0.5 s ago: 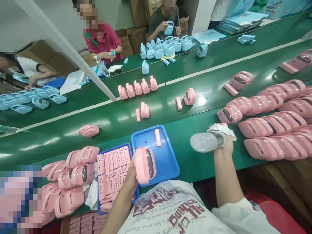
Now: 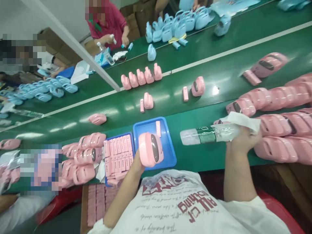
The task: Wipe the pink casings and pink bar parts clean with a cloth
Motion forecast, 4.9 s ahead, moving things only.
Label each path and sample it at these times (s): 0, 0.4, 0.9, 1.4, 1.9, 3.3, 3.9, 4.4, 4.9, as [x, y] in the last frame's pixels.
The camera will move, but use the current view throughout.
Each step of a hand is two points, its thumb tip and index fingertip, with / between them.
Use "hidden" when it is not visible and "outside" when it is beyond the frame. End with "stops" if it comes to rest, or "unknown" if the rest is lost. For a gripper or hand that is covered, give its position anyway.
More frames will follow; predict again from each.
white wiping cloth: [242, 122] [206, 124] [170, 137] [172, 145] [169, 148] [182, 136] [182, 132] [181, 144] [200, 142]
clear plastic bottle: [207, 135] [199, 131] [206, 127] stops
pink casing with handle: [151, 150] [155, 152] [162, 156] [165, 159] [159, 159] [169, 154] [167, 151] [162, 139] [175, 142]
right hand: [236, 120]/[239, 122] [211, 124]/[207, 121] [173, 134]/[169, 138] [179, 178]/[166, 158] [178, 168]/[162, 155] [174, 142]/[170, 138] [186, 130]/[176, 126] [164, 160]/[160, 145] [203, 144]/[192, 135]

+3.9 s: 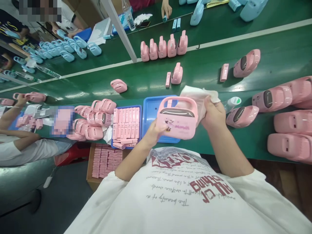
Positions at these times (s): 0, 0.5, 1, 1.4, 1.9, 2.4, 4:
white wiping cloth: [200, 99] [194, 114] [211, 120] [232, 134] [244, 142] [256, 110] [261, 101]
clear plastic bottle: [232, 104] [232, 104] [232, 104] [232, 104] [232, 104] [232, 104] [223, 115]
pink casing with handle: [177, 119] [173, 108] [186, 114] [209, 138] [223, 133] stops
pink casing with handle: [119, 86] [119, 86] [119, 86] [119, 86] [119, 86] [118, 74] [152, 116]
left hand: [167, 124]/[172, 116] [163, 109]/[176, 110] [179, 116]/[183, 117] [191, 138]/[192, 124] [126, 90]/[120, 85] [121, 83]/[120, 82] [161, 127]/[152, 112]
right hand: [206, 95]/[193, 93] [172, 127]/[170, 113] [215, 122]/[203, 114] [218, 136]/[221, 134] [229, 136]/[233, 146] [237, 112]/[242, 110] [253, 102]/[260, 94]

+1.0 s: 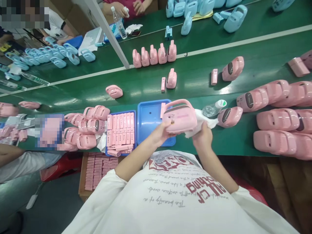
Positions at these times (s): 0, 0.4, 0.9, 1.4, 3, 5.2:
white wiping cloth: [203, 122] [222, 134] [234, 141] [241, 111] [243, 103] [133, 145]
clear plastic bottle: [214, 109] [214, 109] [214, 109] [214, 109] [213, 117] [192, 118]
pink casing with handle: [179, 118] [203, 140] [215, 134] stops
pink casing with handle: [114, 92] [114, 92] [114, 92] [116, 90] [149, 122] hidden
left hand: [172, 120]/[177, 120] [185, 141]/[185, 127] [120, 96]/[113, 92] [114, 90]/[113, 89] [156, 131]/[147, 117] unknown
right hand: [206, 124]/[195, 117] [210, 137]/[213, 135] [220, 136]/[224, 145] [225, 113]/[229, 112] [237, 104]/[242, 97] [141, 150]/[129, 136]

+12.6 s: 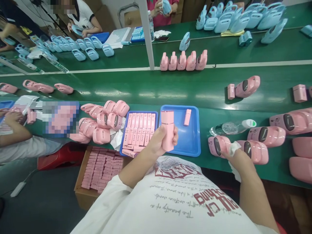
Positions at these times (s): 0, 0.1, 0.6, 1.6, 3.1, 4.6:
white wiping cloth: [234, 156] [232, 158] [230, 158] [233, 159] [228, 155] [183, 96]
pink casing with handle: [219, 146] [219, 146] [218, 145] [219, 147] [217, 146] [179, 91]
pink bar part: [168, 130] [168, 128] [168, 128] [167, 138] [165, 128] [168, 95]
left hand: [164, 126]/[175, 128] [162, 123]/[174, 123] [166, 125]/[171, 122] [159, 115]/[172, 134] [162, 116]/[171, 118] [144, 113]/[142, 110]
right hand: [221, 149]/[227, 151] [222, 149]/[227, 152] [220, 149]/[226, 151] [223, 149]/[229, 152] [220, 149]/[224, 152] [180, 94]/[181, 94]

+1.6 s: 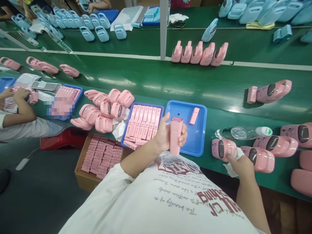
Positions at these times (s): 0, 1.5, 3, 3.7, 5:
white wiping cloth: [234, 162] [230, 159] [193, 92] [171, 105] [177, 105]
pink casing with handle: [224, 150] [222, 149] [193, 86] stops
pink bar part: [175, 136] [173, 125] [180, 90] stops
pink bar part: hidden hidden hidden [159, 122] [176, 127]
left hand: [170, 111]/[182, 133] [172, 112]/[181, 115] [149, 106]/[147, 102] [158, 127]/[156, 120] [171, 133]/[175, 115]
right hand: [226, 152]/[230, 155] [224, 151]/[227, 154] [190, 90]/[191, 90] [178, 104]/[168, 109] [188, 103]/[175, 110]

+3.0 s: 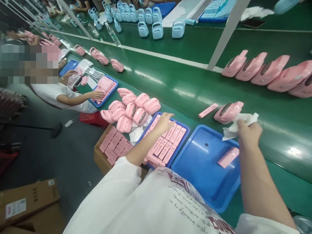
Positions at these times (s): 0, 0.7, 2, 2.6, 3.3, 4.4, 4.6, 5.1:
white wiping cloth: [240, 125] [203, 139] [213, 151] [202, 190] hidden hidden hidden [230, 208]
pink bar part: hidden [179, 149] [202, 180] [207, 174] [199, 194] hidden hidden outside
left hand: [173, 122]/[173, 115] [176, 155]/[176, 144] [194, 199]/[205, 162] [181, 188]/[206, 159] [193, 196]/[203, 187] outside unknown
right hand: [235, 121]/[237, 121] [214, 146]/[197, 141] [234, 159]/[206, 154] [180, 198]/[183, 187] unknown

